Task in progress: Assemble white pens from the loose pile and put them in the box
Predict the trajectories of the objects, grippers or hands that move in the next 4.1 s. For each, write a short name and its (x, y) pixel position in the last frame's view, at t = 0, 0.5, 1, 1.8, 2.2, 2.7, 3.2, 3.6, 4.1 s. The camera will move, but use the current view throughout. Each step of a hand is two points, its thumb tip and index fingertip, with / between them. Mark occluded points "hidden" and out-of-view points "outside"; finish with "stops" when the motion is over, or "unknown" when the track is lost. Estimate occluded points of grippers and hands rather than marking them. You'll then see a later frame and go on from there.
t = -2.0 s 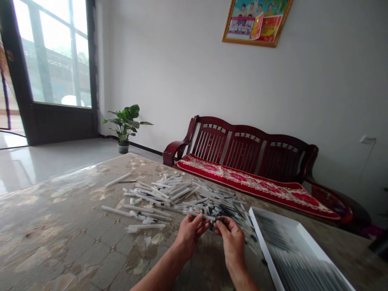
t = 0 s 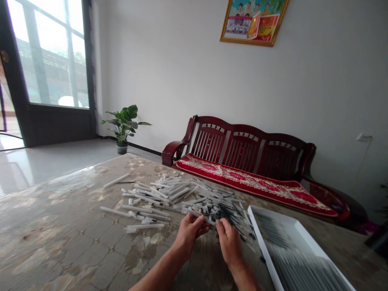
white pen: (203, 217) (204, 219) (212, 216) hidden hidden (206, 224) (204, 220) stops
left hand: (206, 215)/(201, 216) (207, 216)/(201, 217) (199, 216)/(197, 207) (183, 202)/(183, 205) (174, 200)/(174, 204) (189, 204)/(187, 210) (196, 207)/(193, 214) (201, 211)/(198, 215) (203, 214)/(201, 216)
right hand: (216, 220)/(215, 230) (217, 218)/(216, 232) (221, 213)/(217, 229) unknown

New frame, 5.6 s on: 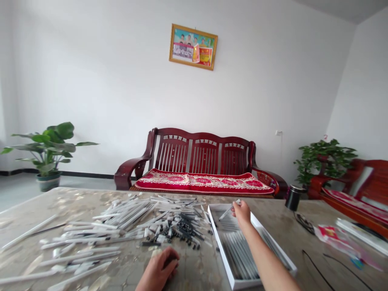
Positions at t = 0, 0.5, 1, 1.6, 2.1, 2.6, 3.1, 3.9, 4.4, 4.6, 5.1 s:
white pen: hidden hidden hidden hidden hidden hidden (169, 232) (165, 248) (153, 245) (161, 248) (162, 250)
bunch of white pen barrels: (127, 213) (127, 213) (121, 218) (140, 216) (152, 226) stops
left hand: (180, 261)/(179, 263) (166, 282)/(176, 273) (117, 237)/(122, 219) (145, 234)/(147, 221) (148, 266)/(155, 236) (133, 279)/(125, 248) (150, 255)/(146, 229) (159, 254)/(164, 246) (152, 251)/(158, 252) (156, 256)/(161, 253) (156, 258)/(161, 252)

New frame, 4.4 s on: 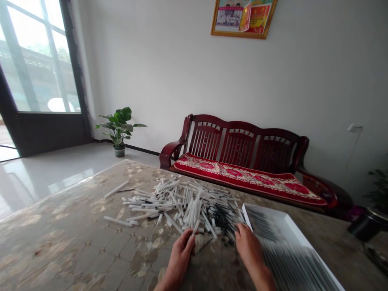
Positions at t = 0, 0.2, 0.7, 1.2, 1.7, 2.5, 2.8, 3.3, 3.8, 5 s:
white pen: (195, 229) (201, 232) (201, 233) (202, 233) (203, 235) (210, 246) (211, 246) (202, 233) (194, 224) (189, 227)
small black pen tip: hidden hidden hidden hidden hidden (231, 238) (217, 234) (215, 231) (220, 226) (201, 231)
left hand: (196, 234)/(198, 235) (198, 238)/(201, 236) (197, 239)/(200, 235) (197, 241)/(201, 236) (197, 242)/(202, 238) (204, 248)/(208, 247) (204, 249)/(208, 247) (198, 241)/(198, 228) (190, 221)/(189, 221) (187, 225)/(184, 225)
right hand: (238, 231)/(234, 228) (242, 232)/(237, 230) (241, 234)/(239, 233) (241, 236)/(236, 236) (236, 239)/(229, 240) (237, 240)/(227, 243) (217, 247)/(213, 238) (215, 230)/(214, 231) (222, 229)/(218, 226) (201, 230)/(201, 229)

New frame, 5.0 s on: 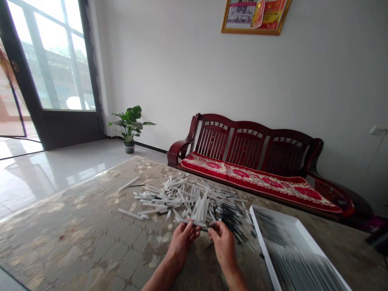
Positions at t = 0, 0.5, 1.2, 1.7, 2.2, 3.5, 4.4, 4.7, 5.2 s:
white pen: (197, 224) (197, 224) (198, 227) (199, 228) (199, 228) (204, 230) (209, 224) (209, 225) (210, 231)
right hand: (209, 228)/(209, 227) (210, 228)/(207, 227) (212, 227)/(208, 238) (214, 228)/(209, 237) (209, 231)/(208, 240) (215, 232)/(212, 241) (218, 231)/(215, 232) (222, 231)/(217, 229) (228, 236)/(221, 234)

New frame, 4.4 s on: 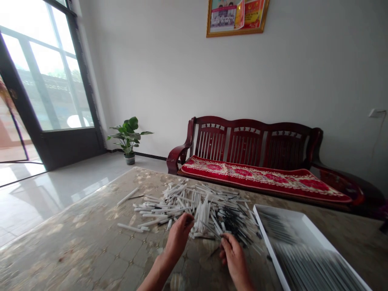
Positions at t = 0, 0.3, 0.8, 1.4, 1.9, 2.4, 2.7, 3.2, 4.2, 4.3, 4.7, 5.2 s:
white pen: (212, 230) (210, 231) (212, 238) (220, 244) (220, 253) (218, 255) (217, 262) (271, 243) (346, 290) hidden hidden hidden
left hand: (192, 224)/(193, 222) (194, 230)/(194, 226) (196, 237)/(198, 235) (206, 247)/(207, 242) (200, 242)/(199, 242) (206, 245)/(204, 248) (205, 254)/(201, 255) (189, 230)/(187, 229) (182, 237)/(181, 233) (181, 237)/(181, 233) (182, 237)/(183, 235) (182, 234)/(181, 231)
right hand: (220, 237)/(218, 237) (224, 235)/(219, 235) (230, 241)/(223, 239) (238, 249)/(232, 245) (238, 262)/(232, 256) (233, 264)/(229, 257) (228, 261)/(229, 270) (274, 247)/(269, 245) outside outside (275, 253)/(270, 249) (244, 234)/(243, 231)

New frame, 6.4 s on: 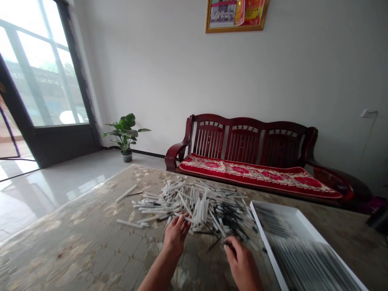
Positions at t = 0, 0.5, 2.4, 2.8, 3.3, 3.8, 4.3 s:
white pen barrel: hidden hidden hidden (184, 222) (187, 225) (201, 241) (195, 233)
small black pen tip: (226, 242) (230, 248) (234, 242) (226, 251) (225, 252) (215, 252) (228, 230)
left hand: (183, 215)/(182, 214) (181, 224)/(180, 223) (196, 219)/(198, 219) (192, 225)/(189, 224) (196, 226)/(193, 227) (207, 246)/(204, 245) (202, 236)/(199, 232)
right hand: (226, 244)/(223, 246) (231, 251)/(227, 252) (235, 243)/(232, 243) (227, 254)/(223, 254) (226, 254)/(222, 254) (210, 257)/(212, 254) (228, 231)/(226, 234)

